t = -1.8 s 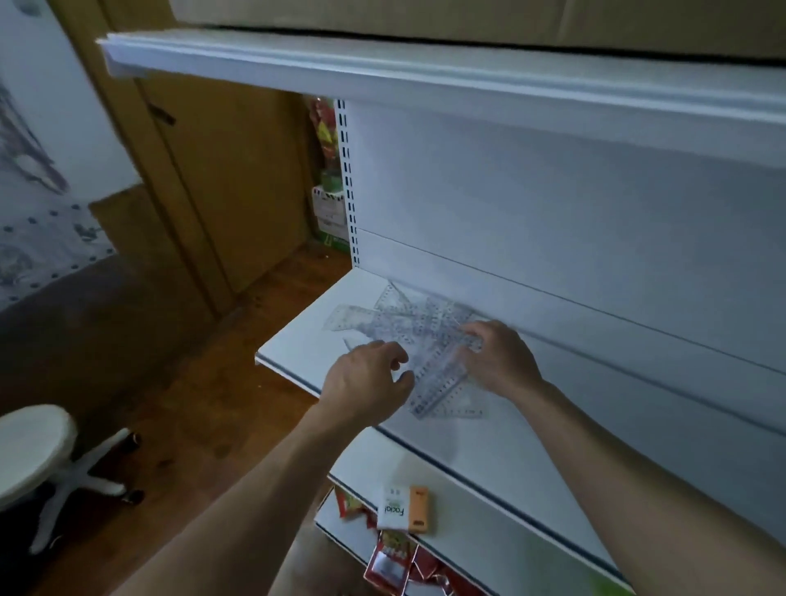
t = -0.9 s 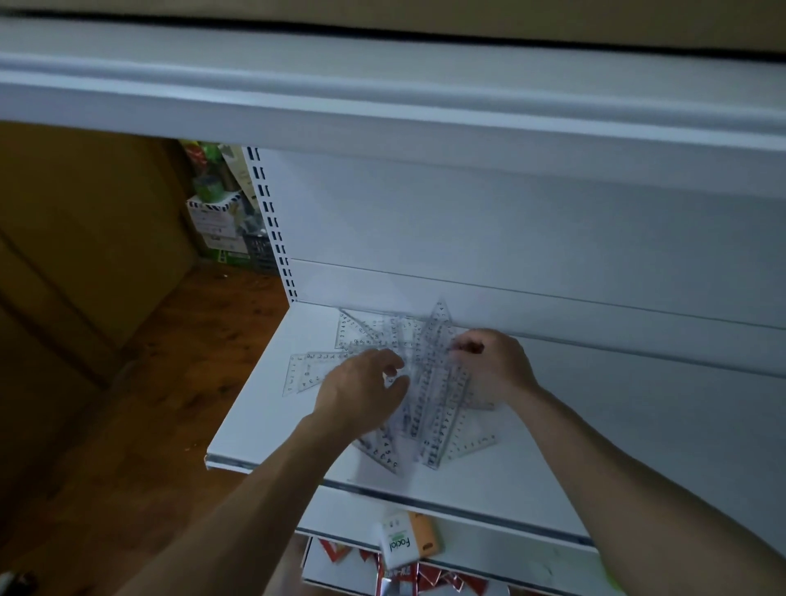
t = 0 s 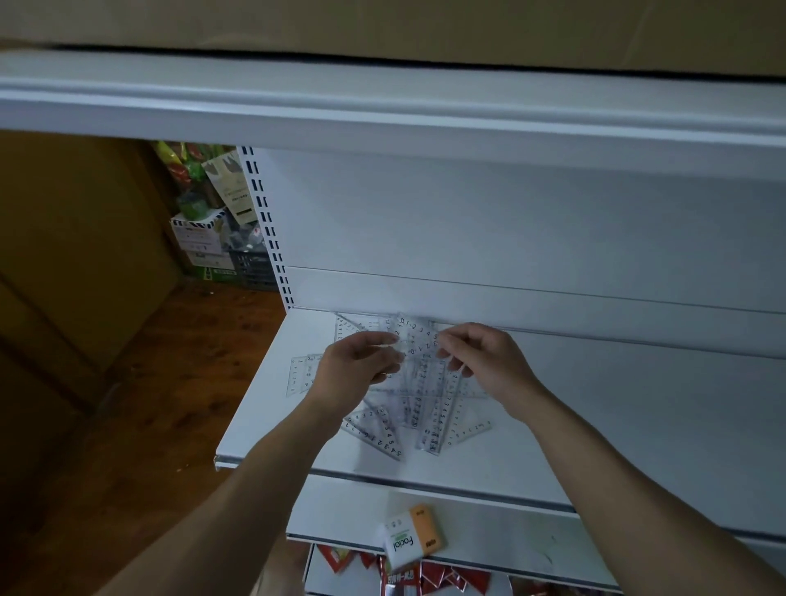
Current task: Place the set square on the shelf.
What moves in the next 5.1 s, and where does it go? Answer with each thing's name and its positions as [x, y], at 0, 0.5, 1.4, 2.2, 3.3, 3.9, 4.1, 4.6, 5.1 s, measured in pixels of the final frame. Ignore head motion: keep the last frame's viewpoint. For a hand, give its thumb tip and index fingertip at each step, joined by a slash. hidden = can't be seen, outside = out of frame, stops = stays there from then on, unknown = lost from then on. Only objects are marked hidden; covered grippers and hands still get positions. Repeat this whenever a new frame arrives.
small clear numbered set square: [419, 340] [484, 363] outside outside outside outside outside outside outside
left hand: [395, 352]/[398, 341] [454, 371]/[461, 358] outside outside outside outside outside outside outside
right hand: [443, 337]/[438, 341] [511, 367]/[506, 376] outside outside outside outside outside outside outside

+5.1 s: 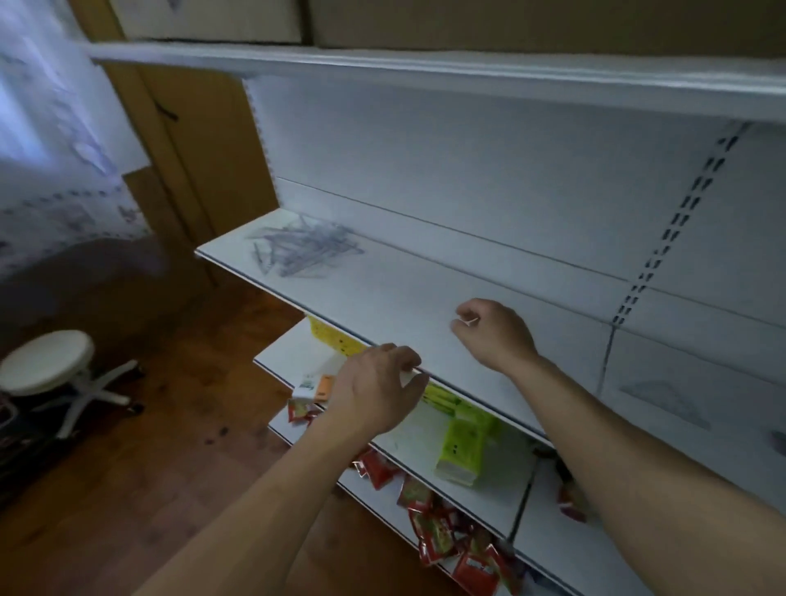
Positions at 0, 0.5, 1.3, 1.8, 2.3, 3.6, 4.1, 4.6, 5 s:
plain clear set square: hidden hidden hidden hidden [328, 221] [311, 207] [351, 278] [503, 427] [647, 476]
left hand: [425, 373]/[419, 361] [231, 323]/[234, 315] [266, 237]/[271, 235] [273, 226]/[282, 224] [277, 222]/[285, 222] [290, 211]/[293, 216] [337, 257]/[337, 260] [467, 404]/[465, 411] [612, 442]/[621, 450]
right hand: [452, 321]/[455, 310] [283, 283]/[293, 276] [315, 241]/[331, 234] [327, 238]/[335, 235] [319, 202]/[320, 204] [299, 219]/[303, 217] [360, 255]/[358, 253] [519, 447]/[518, 444] [694, 505]/[690, 504]

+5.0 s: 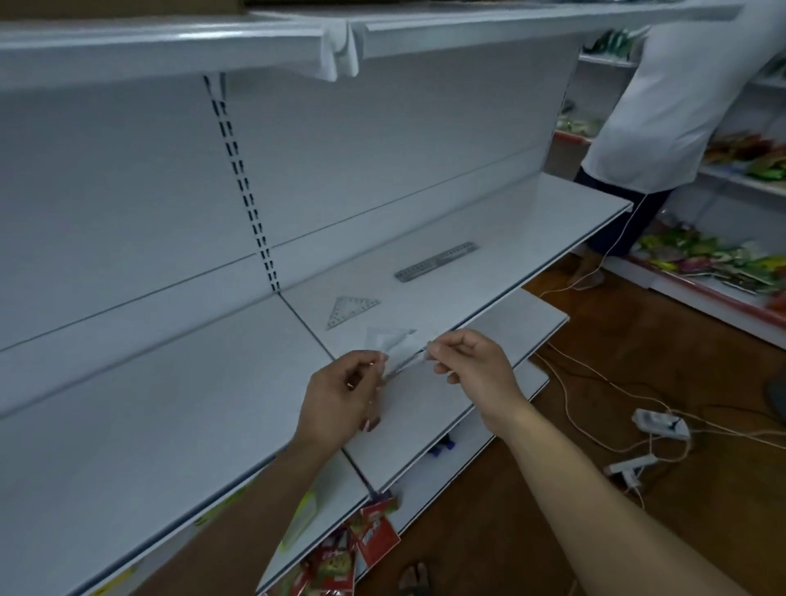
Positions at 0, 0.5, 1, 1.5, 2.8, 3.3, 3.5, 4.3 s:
plain clear set square: [404, 359] [389, 312] [378, 328] [381, 339] stops
left hand: [377, 365]/[385, 363] [368, 325]/[367, 311] [359, 349]/[356, 338] [369, 353]/[360, 352] [371, 352]/[357, 350] [165, 502]/[141, 492] outside outside
right hand: [433, 347]/[432, 348] [413, 298]/[408, 290] [404, 320]/[394, 311] [409, 329]/[398, 322] [418, 323]/[405, 318] [215, 407]/[199, 389] outside outside

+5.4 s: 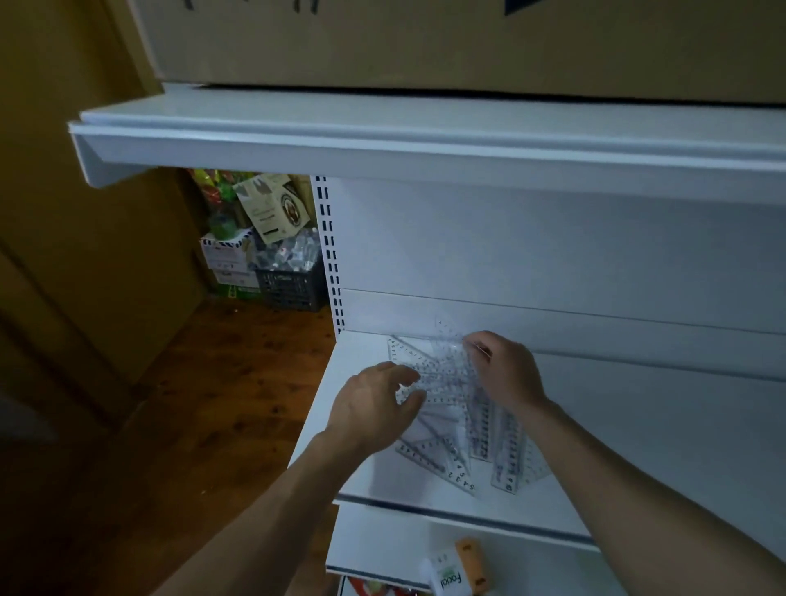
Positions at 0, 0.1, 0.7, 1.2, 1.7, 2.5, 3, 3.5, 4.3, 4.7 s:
long clear numbered set square: [452, 344] [457, 329] [486, 369] [563, 409] outside outside outside outside outside outside
left hand: [426, 383]/[420, 366] [430, 375]/[423, 359] [444, 371]/[446, 356] [539, 416]/[538, 408] outside outside outside outside outside outside
right hand: [471, 345]/[466, 345] [477, 338]/[470, 335] [492, 383]/[492, 347] [605, 421]/[601, 419] outside outside outside outside outside outside

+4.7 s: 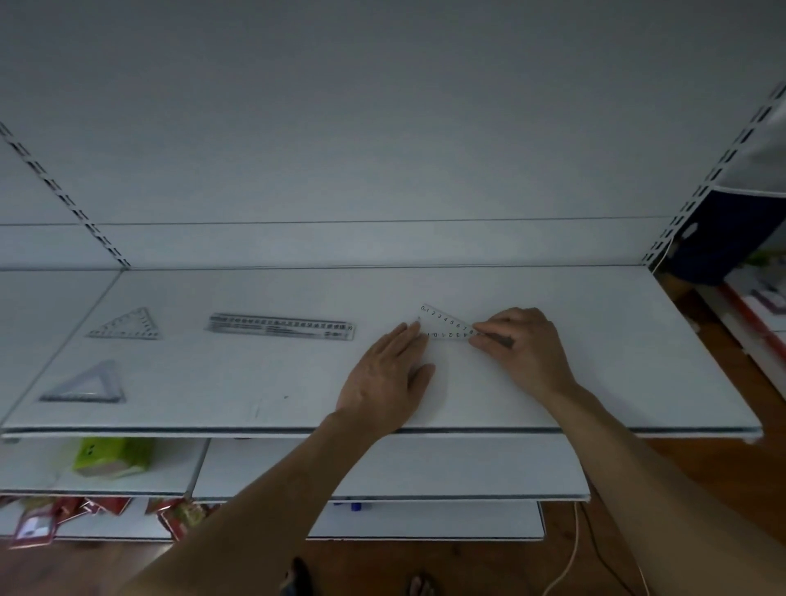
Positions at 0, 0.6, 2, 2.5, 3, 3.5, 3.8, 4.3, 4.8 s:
left hand: [429, 367]/[418, 345] [428, 369]/[419, 347] outside outside outside outside outside outside outside
right hand: [472, 338]/[474, 328] [469, 345]/[472, 331] outside outside outside outside outside outside outside

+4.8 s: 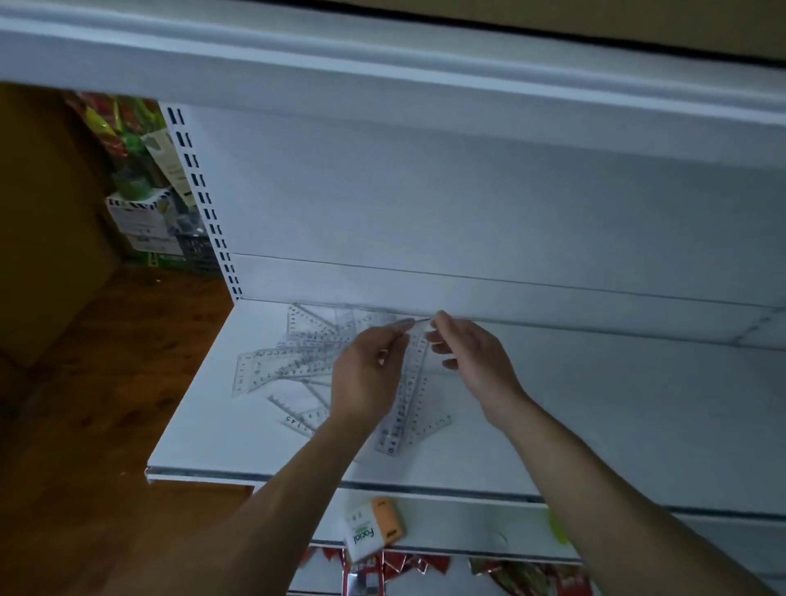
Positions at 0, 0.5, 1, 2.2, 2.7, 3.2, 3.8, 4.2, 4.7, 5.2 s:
small clear numbered set square: [420, 323] [569, 353] outside outside outside outside outside outside stops
left hand: [402, 334]/[413, 322] [522, 373]/[550, 330] outside outside outside outside outside outside outside outside
right hand: [440, 311]/[427, 330] [590, 383]/[575, 388] outside outside outside outside outside outside outside outside

